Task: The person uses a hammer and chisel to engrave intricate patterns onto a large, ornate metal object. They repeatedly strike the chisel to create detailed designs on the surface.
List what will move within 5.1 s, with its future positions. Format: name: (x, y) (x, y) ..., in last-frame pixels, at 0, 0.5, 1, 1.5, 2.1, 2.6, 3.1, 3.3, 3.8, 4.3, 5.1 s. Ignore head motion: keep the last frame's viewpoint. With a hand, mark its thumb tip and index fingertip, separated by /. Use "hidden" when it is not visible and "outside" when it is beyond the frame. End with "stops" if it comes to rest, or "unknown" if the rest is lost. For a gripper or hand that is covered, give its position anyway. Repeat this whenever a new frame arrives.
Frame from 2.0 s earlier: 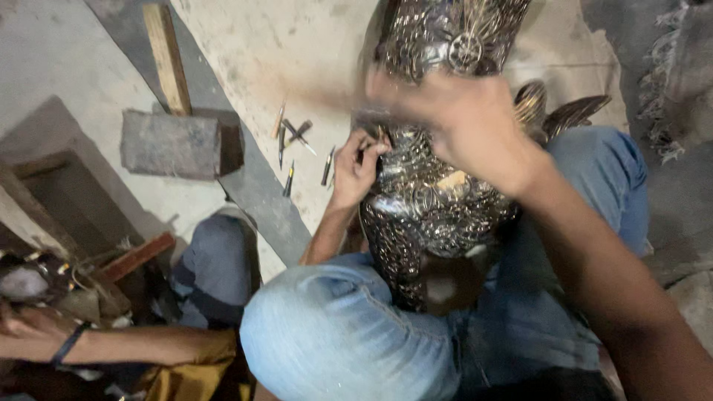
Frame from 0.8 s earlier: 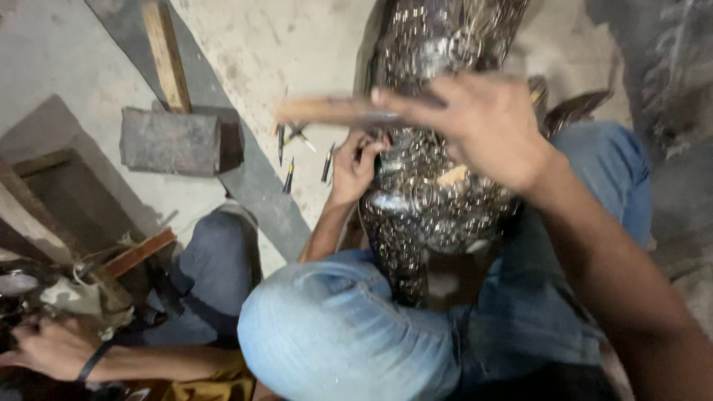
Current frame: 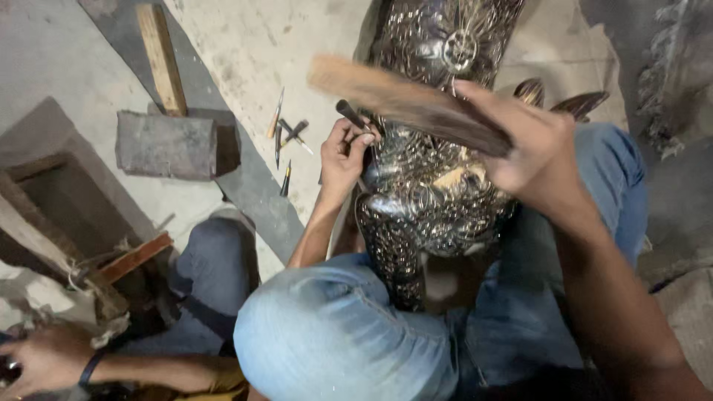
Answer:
wooden mallet stick: (410, 105) (496, 87) (434, 113) (443, 61) (421, 61) (405, 58) (410, 102) (405, 79) (420, 89) (415, 72) (417, 48)
slim dark steel chisel: (356, 118) (393, 120) (396, 126) (396, 118) (393, 116) (392, 116) (395, 124) (397, 120) (398, 117) (393, 114) (392, 112)
left hand: (369, 132)/(367, 123) (393, 132)/(394, 111) (393, 134)/(397, 126) (393, 134)/(393, 125) (389, 132)/(394, 128) (390, 131)/(394, 128) (387, 129)/(394, 126) (389, 131)/(395, 127) (392, 132)/(396, 123) (390, 127)/(394, 126) (391, 128)/(394, 120)
right hand: (469, 134)/(469, 88) (488, 157)/(527, 136) (482, 144)/(497, 106) (467, 121)/(494, 82) (476, 115)/(476, 70) (468, 120)/(462, 44) (487, 112)/(428, 78) (485, 116)/(439, 65) (486, 92)/(433, 64) (507, 94)/(459, 51) (482, 116)/(475, 35)

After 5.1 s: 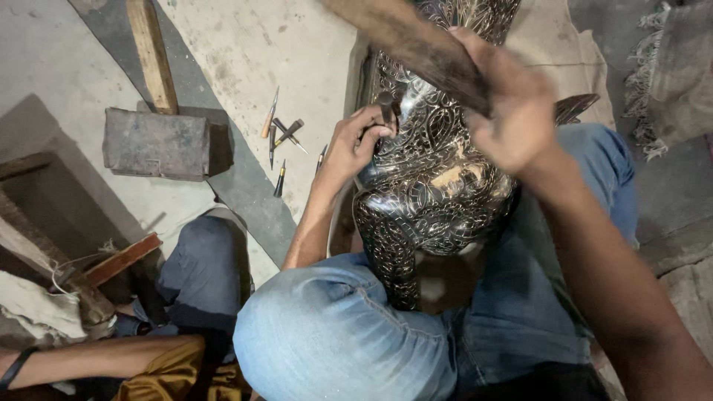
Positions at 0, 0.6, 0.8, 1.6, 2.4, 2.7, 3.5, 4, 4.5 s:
wooden mallet stick: (414, 47) (406, 89) (409, 91) (424, 73) (405, 81) (412, 55) (442, 90) (428, 82) (423, 106)
right hand: (479, 115)/(473, 34) (491, 112)/(447, 60) (489, 115)/(436, 62) (489, 128)/(472, 64) (492, 99)/(445, 60) (494, 114)/(468, 37) (468, 149)/(496, 106) (471, 135)/(484, 82) (496, 145)/(461, 92)

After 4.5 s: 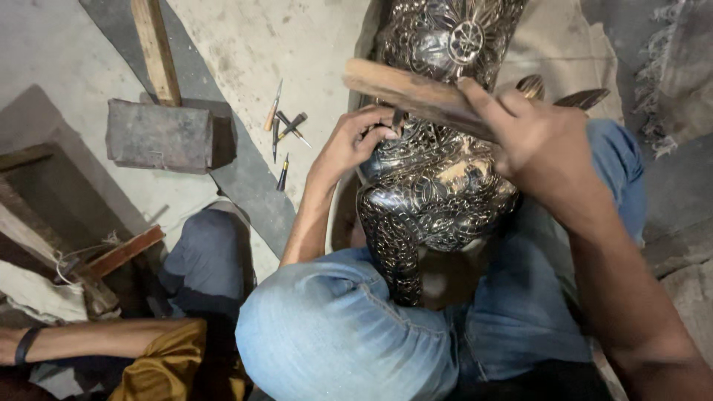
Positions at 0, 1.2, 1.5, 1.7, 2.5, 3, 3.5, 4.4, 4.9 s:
wooden mallet stick: (429, 100) (466, 98) (455, 80) (447, 95) (432, 77) (420, 66) (412, 74) (423, 62) (407, 48)
slim dark steel chisel: (399, 119) (401, 105) (401, 105) (403, 108) (400, 105) stops
left hand: (387, 132)/(392, 112) (398, 120)/(397, 97) (398, 118)/(399, 99) (395, 118)/(394, 98) (396, 118)/(397, 100) (394, 116)/(396, 107) (391, 116)/(400, 109) (396, 115)/(399, 97) (396, 115)/(400, 101)
right hand: (503, 141)/(468, 86) (479, 152)/(511, 113) (500, 143)/(521, 90) (516, 153)/(511, 81) (502, 131)/(485, 69) (494, 114)/(458, 56) (477, 86)/(456, 37) (499, 85)/(457, 52) (484, 91)/(467, 47)

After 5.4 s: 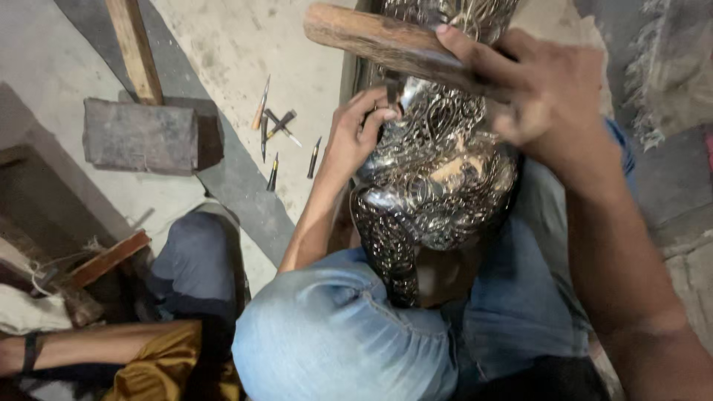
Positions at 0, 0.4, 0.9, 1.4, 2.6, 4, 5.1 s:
wooden mallet stick: (407, 49) (407, 58) (414, 56) (403, 58) (398, 68) (386, 43) (396, 65)
right hand: (497, 92)/(456, 36) (481, 101)/(454, 60) (490, 100)/(451, 47) (474, 122)/(453, 59) (474, 80)/(428, 57) (486, 84)/(432, 40) (476, 74)/(423, 42)

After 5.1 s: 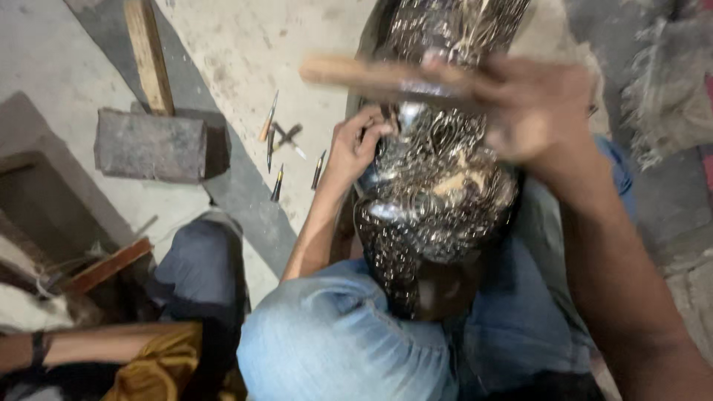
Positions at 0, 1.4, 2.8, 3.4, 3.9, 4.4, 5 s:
wooden mallet stick: (401, 82) (413, 64) (449, 78) (526, 80) (580, 87) (514, 74) (547, 67)
slim dark steel chisel: (390, 115) (344, 91) (305, 162) stops
wide dark steel chisel: (287, 137) (287, 137) (270, 126) (412, 83) (452, 80) (456, 84) (459, 91)
left hand: (381, 126)/(387, 112) (351, 110)/(359, 101) (281, 123)/(278, 121) (415, 112)/(407, 91) (435, 111)/(440, 77) (441, 110)/(451, 81) (441, 115)/(454, 88)
right hand: (478, 93)/(427, 62) (462, 122)/(458, 71) (428, 141)/(448, 129) (462, 140)/(488, 121) (507, 146)/(523, 131) (545, 129)/(568, 107) (549, 118)/(572, 102)

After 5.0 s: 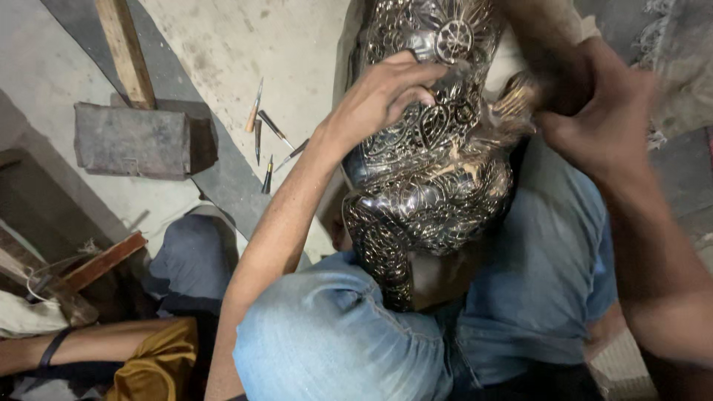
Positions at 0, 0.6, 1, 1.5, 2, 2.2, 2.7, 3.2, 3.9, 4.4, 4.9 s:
wooden mallet stick: (546, 47) (490, 54) (485, 59) (493, 65) (495, 64) (556, 52) (531, 55) (482, 38) (455, 35) (525, 20) (532, 26)
wide dark steel chisel: (450, 78) (445, 77) (443, 76) (441, 75) (445, 74) (446, 75) (414, 61) (415, 61) (418, 66) (420, 63) (424, 64)
left hand: (433, 100)/(447, 72) (434, 93)/(446, 65) (433, 94)/(447, 66) (424, 86)/(448, 66) (422, 89)/(444, 65) (431, 97)/(440, 66) (420, 86)/(415, 53) stops
right hand: (547, 102)/(572, 85) (554, 97)/(569, 69) (544, 107)/(565, 83) (544, 111)/(574, 75) (546, 127)/(560, 92) (564, 106)/(589, 79) (545, 116)/(571, 86) (541, 103)/(555, 37) (512, 87)/(526, 14) (516, 86)/(510, 5) (531, 82)/(505, 17)

